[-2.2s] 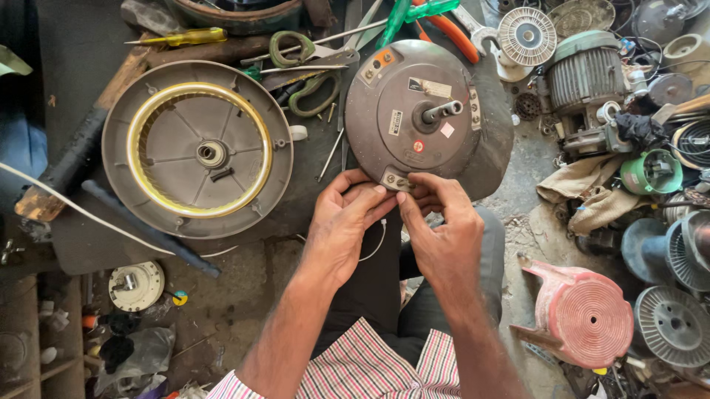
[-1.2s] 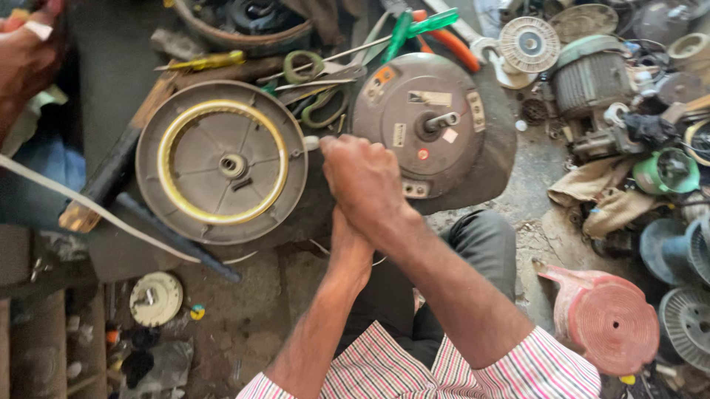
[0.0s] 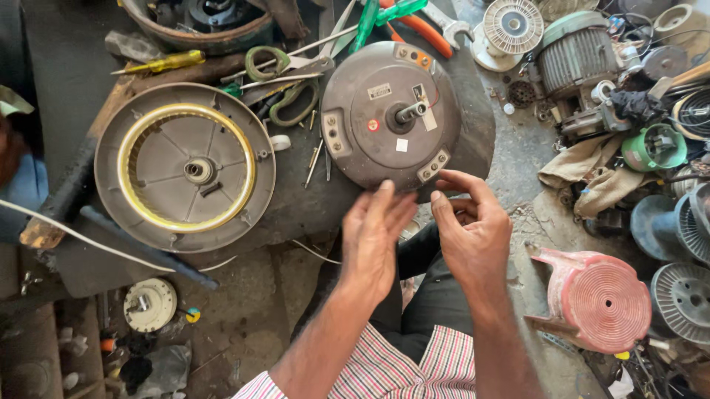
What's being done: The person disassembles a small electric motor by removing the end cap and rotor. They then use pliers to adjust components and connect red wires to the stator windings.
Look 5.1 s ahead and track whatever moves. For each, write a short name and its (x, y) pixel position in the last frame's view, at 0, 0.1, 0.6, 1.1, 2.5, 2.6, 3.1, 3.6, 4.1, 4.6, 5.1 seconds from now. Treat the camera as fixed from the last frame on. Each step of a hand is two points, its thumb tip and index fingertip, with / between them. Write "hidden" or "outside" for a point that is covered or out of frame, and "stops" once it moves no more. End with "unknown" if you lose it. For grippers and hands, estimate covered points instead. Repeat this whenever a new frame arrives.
grey round motor end cap with stickers: (390, 116) (388, 114) (389, 120) (390, 121) (405, 135) (402, 139) (401, 142) (441, 145) (429, 124) (409, 112) (418, 138)
copper-wound stator with steel shaft: (405, 115) (403, 113) (407, 108) (409, 113) (436, 122) (438, 123) (429, 164) (414, 128) (398, 89) (377, 84) (405, 87)
left hand: (384, 186)/(393, 190) (389, 184)/(404, 184) (381, 184)/(376, 166) (382, 185)/(381, 170) (372, 196)/(374, 182) (351, 190)/(324, 169) (418, 106)/(417, 70) (477, 126)/(478, 80) (467, 131)/(467, 73) (446, 124)/(459, 62) (469, 176)/(487, 123)
right hand: (435, 196)/(445, 172) (434, 191)/(446, 165) (432, 209)/(442, 182) (421, 196)/(434, 170) (406, 120)/(413, 109) (419, 126)/(427, 112) (494, 146)/(515, 102) (512, 110)/(505, 75) (515, 109)/(495, 68) (441, 158)/(448, 138) (443, 184)/(431, 170)

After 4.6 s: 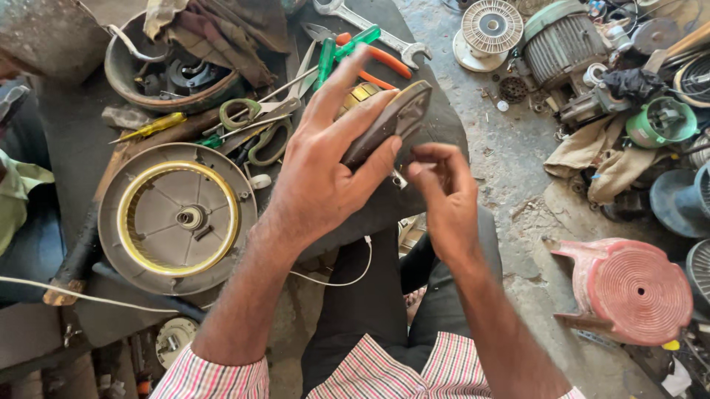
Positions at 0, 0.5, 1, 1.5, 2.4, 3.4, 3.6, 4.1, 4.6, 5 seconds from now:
grey round motor end cap with stickers: (397, 124) (418, 151) (383, 158) (374, 149) (372, 148) (374, 140) (377, 139) (374, 145) stops
copper-wound stator with steel shaft: (362, 104) (398, 106) (411, 170) (384, 148) (382, 146) (371, 147) stops
brown cloth rag: (222, 37) (222, 37) (222, 37) (222, 37) (222, 37) (222, 37) (222, 37) (243, 2) (211, 26) (184, 47)
left hand: (395, 141)/(394, 84) (430, 185)/(434, 133) (366, 131)/(360, 103) (341, 111)/(328, 81) (379, 158)/(380, 139) (374, 181)/(359, 176) (364, 168)/(357, 167) (201, 3)/outside unknown
right hand: (417, 167)/(422, 147) (423, 193)/(412, 180) (436, 167)/(421, 164) (410, 158)/(398, 154) (420, 263)/(417, 249) (407, 266)/(405, 256) (407, 265)/(404, 254) (408, 264)/(410, 252) (409, 265)/(411, 255) (407, 269)/(407, 260)

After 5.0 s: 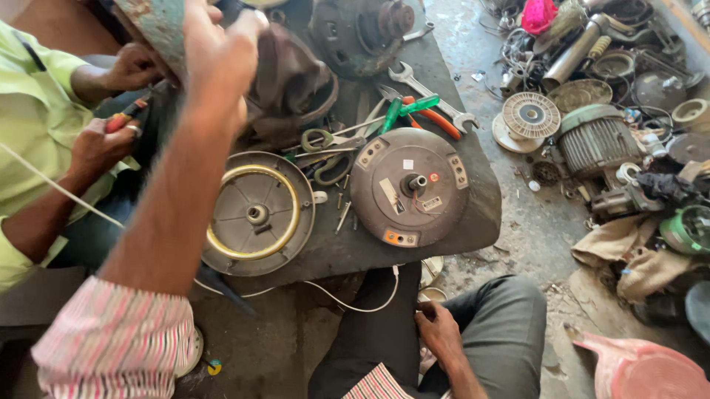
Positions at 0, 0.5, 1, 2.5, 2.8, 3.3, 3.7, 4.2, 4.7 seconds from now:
brown cloth rag: (280, 83) (252, 100) (252, 100) (252, 100) (282, 74) (235, 114) (270, 142) (265, 170) (274, 148)
left hand: (253, 22)/(231, 1) (423, 207)/(405, 210) (412, 211)/(408, 213) (314, 121)/(310, 120) (294, 87)/(283, 74) (310, 93)/(288, 71) (317, 135)/(290, 104) (323, 173)/(296, 143) (323, 153)/(296, 127)
right hand: (418, 312)/(418, 305) (412, 317)/(412, 308) (410, 314)/(411, 306) (418, 310)/(414, 303) (442, 295)/(442, 284) (567, 117)/(578, 108) outside outside outside

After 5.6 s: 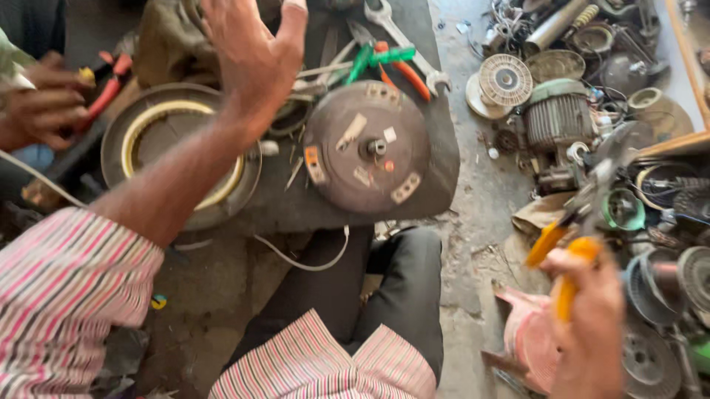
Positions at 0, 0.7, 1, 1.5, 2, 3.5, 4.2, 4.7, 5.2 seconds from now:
grey round motor end cap with stickers: (366, 146) (366, 158) (364, 164) (364, 164) (359, 162) (368, 164) stops
copper-wound stator with steel shaft: (375, 147) (376, 164) (359, 165) (366, 169) (362, 170) (371, 169) stops
yellow-handled wire stripper pliers: (575, 231) (429, 300) (403, 276) (401, 256) (421, 246) (430, 227) (435, 225) stops
right hand: (562, 256)/(576, 240) (418, 330)/(445, 280) (388, 291)/(393, 276) (387, 274)/(391, 255) (412, 272)/(413, 255) (434, 263)/(438, 219) (442, 259)/(446, 215) (444, 259)/(450, 209) (450, 258)/(452, 209)

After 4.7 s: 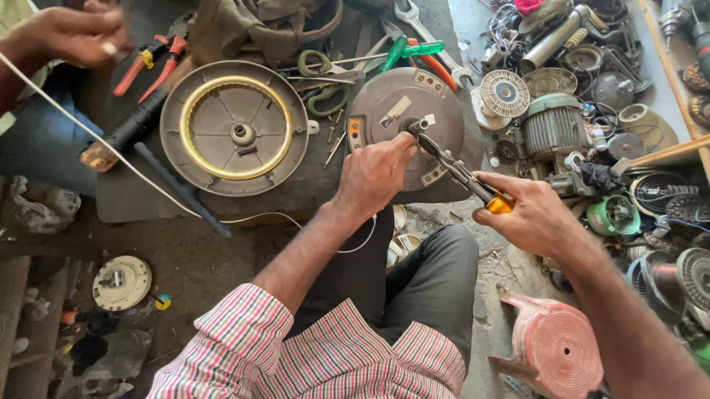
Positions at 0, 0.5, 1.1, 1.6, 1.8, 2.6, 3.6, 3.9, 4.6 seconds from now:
grey round motor end cap with stickers: (408, 124) (409, 126) (409, 129) (415, 129) (415, 129) (418, 131) (415, 142) (420, 153) (409, 148)
copper-wound stator with steel shaft: (417, 126) (419, 128) (418, 129) (428, 127) (428, 127) (422, 130) (423, 146) (423, 151) (418, 147)
yellow-handled wire stripper pliers: (470, 182) (477, 182) (477, 185) (511, 239) (487, 293) (518, 180) (436, 28) stops
left hand: (414, 150)/(411, 145) (413, 153)/(410, 148) (411, 160)/(413, 154) (389, 160)/(381, 156) (352, 60)/(335, 47) (432, 126)/(367, 65) (437, 138)/(370, 81) (437, 137)/(368, 75) (433, 137)/(367, 91)
right hand: (478, 218)/(480, 175) (485, 215)/(485, 171) (483, 215)/(487, 176) (487, 265)/(495, 242) (471, 303)/(468, 282) (484, 192)/(506, 162) (455, 173)/(460, 164) (434, 189)/(458, 165) (436, 165)/(444, 156)

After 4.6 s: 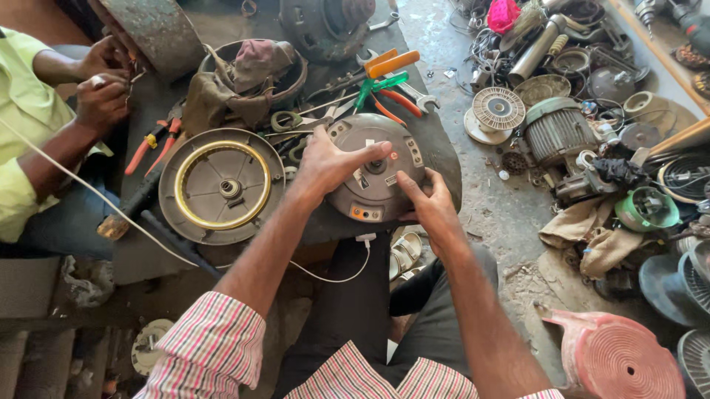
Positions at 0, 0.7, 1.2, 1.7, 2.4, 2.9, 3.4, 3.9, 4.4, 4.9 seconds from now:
grey round motor end cap with stickers: (373, 167) (369, 140) (400, 143) (433, 171) (464, 213) (469, 214) (441, 198) (494, 204) (527, 237) (518, 232)
copper-wound stator with steel shaft: (377, 164) (381, 158) (401, 166) (411, 150) (442, 210) (426, 192) (404, 196) (386, 190) (404, 118) (391, 144)
left hand: (387, 152)/(330, 129) (362, 119)/(345, 89) (408, 131)/(407, 109) (423, 179)/(413, 113) (453, 247)/(450, 161) (448, 239)/(426, 147) (429, 239)/(407, 154) (416, 227)/(370, 156) (437, 139)/(386, 94) (422, 166)/(376, 121)
right hand: (402, 176)/(415, 168) (396, 172)/(414, 154) (444, 117)/(428, 100) (414, 201)/(473, 148) (429, 263)/(439, 240) (429, 259)/(437, 243) (420, 238)/(431, 220) (456, 237)/(470, 225) (497, 269)/(508, 253) (484, 266)/(497, 250)

